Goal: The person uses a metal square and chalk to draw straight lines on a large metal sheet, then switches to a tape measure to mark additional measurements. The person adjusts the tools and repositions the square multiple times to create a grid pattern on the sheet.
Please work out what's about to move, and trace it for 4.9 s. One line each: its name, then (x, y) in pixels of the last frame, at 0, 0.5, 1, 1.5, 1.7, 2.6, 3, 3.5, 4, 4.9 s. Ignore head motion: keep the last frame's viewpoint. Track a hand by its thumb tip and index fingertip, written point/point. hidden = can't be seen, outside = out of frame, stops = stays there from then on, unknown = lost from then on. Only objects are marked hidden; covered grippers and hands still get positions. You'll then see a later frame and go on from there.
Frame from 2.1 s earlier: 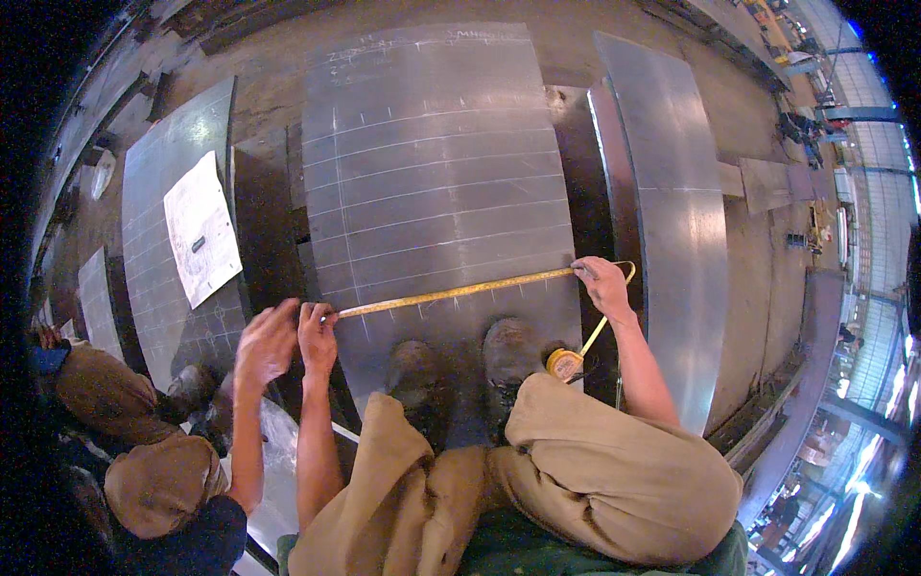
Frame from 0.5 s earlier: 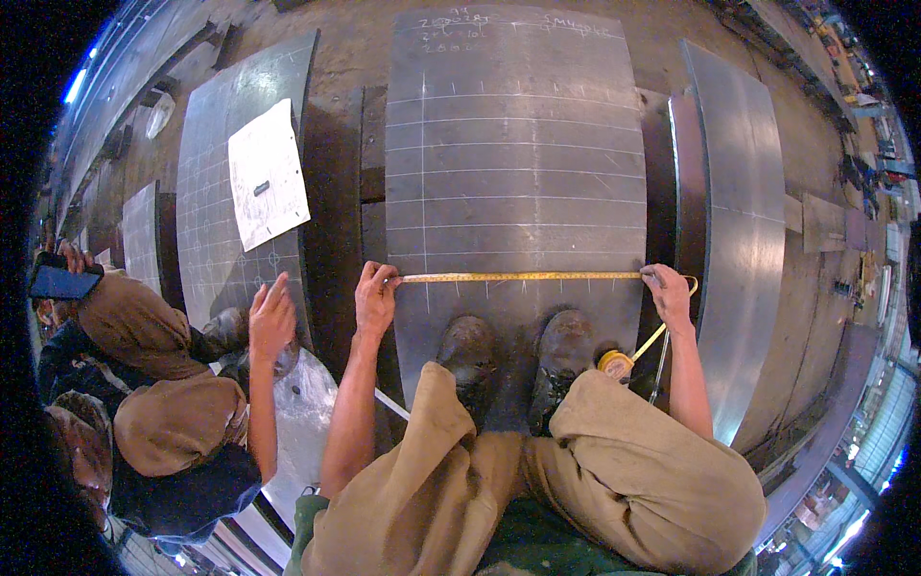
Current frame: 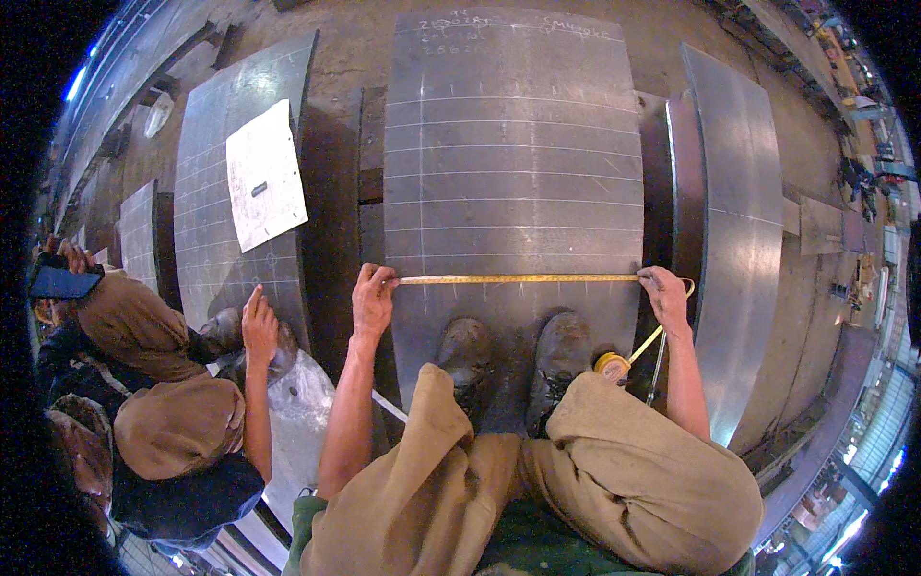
yellow tape measure: (612, 367) (613, 368) (613, 369) (612, 367) (617, 371) (616, 372) (611, 374) (625, 225) (607, 194) (602, 193)
left hand: (394, 280)/(393, 275) (393, 281)/(393, 274) (390, 281)/(389, 274) (390, 280)/(389, 275) (398, 278)/(397, 274) (381, 251)/(383, 246) (375, 286)/(374, 280) (369, 133)/(366, 129) (381, 91)/(376, 86) (393, 94)/(387, 91)
right hand: (644, 280)/(645, 274) (644, 281)/(644, 274) (641, 280)/(644, 273) (642, 280)/(641, 272) (648, 284)/(647, 275) (657, 269)/(658, 262) (598, 392)/(624, 369) (604, 235)/(640, 216) (657, 150)/(670, 137) (651, 114)/(650, 108)

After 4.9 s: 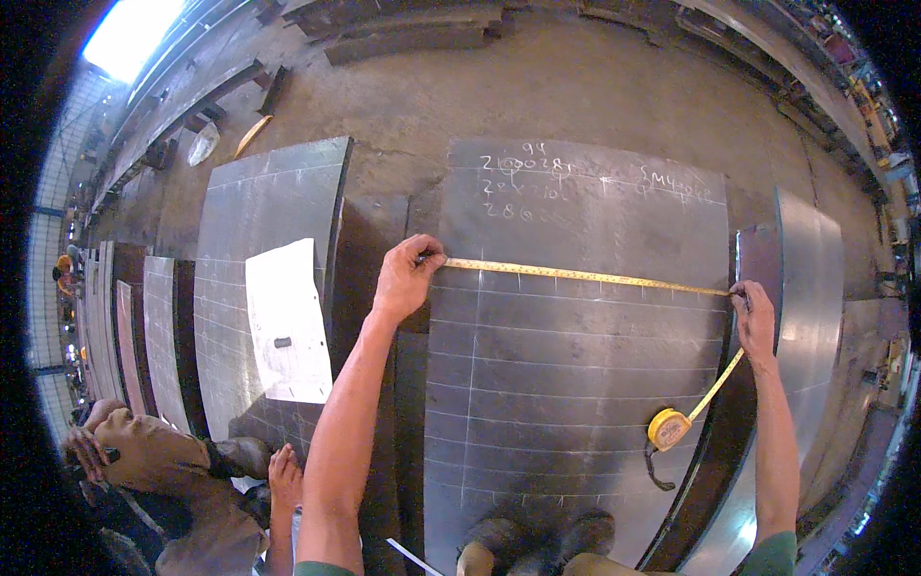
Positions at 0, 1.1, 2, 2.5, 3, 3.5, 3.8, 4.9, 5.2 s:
left hand: (443, 259)/(436, 251) (443, 264)/(437, 258) (452, 263)/(447, 253) stops

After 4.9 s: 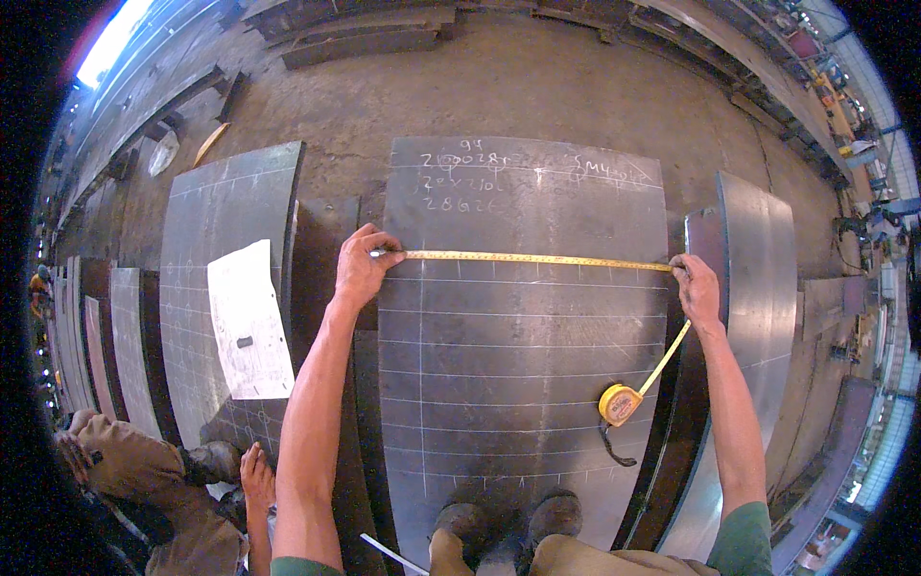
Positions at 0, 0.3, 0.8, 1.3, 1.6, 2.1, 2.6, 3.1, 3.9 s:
yellow tape measure: (620, 405) (619, 404) (618, 404) (619, 405) (621, 404) (615, 400) (631, 382) (618, 404) (613, 403)
left hand: (401, 258)/(394, 250) (400, 260)/(393, 250) (404, 258)/(394, 249) (402, 257)/(397, 246) (403, 253)/(399, 243) (425, 243)/(419, 232) (432, 238)/(425, 223) (400, 257)/(396, 247) (392, 256)/(387, 246)

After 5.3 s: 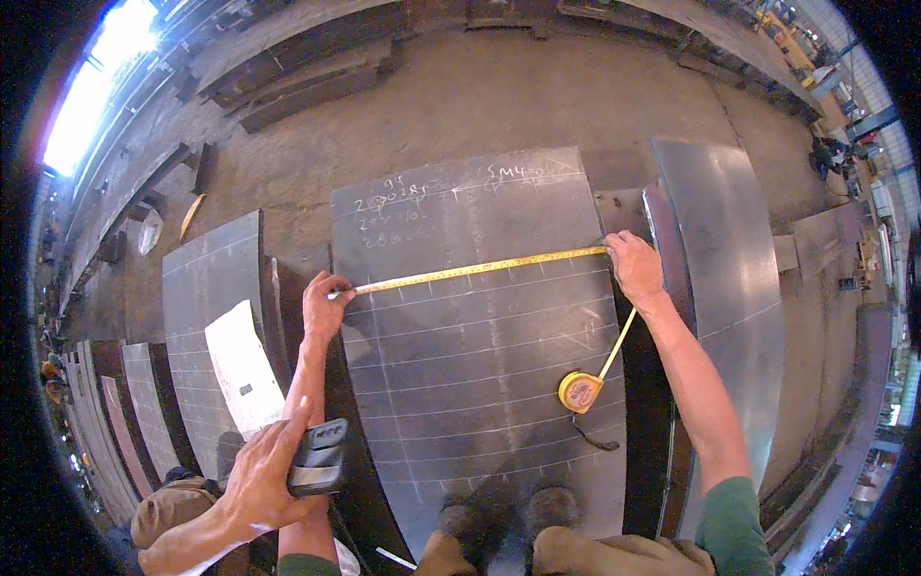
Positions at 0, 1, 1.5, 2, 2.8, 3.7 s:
yellow tape measure: (580, 392) (575, 388) (584, 375) (567, 407) (562, 418) (583, 381)
left hand: (347, 295)/(341, 287) (346, 310)/(336, 295) (370, 281)/(365, 271) (351, 322)/(324, 277) (353, 386)/(309, 290) (418, 393)/(409, 386)

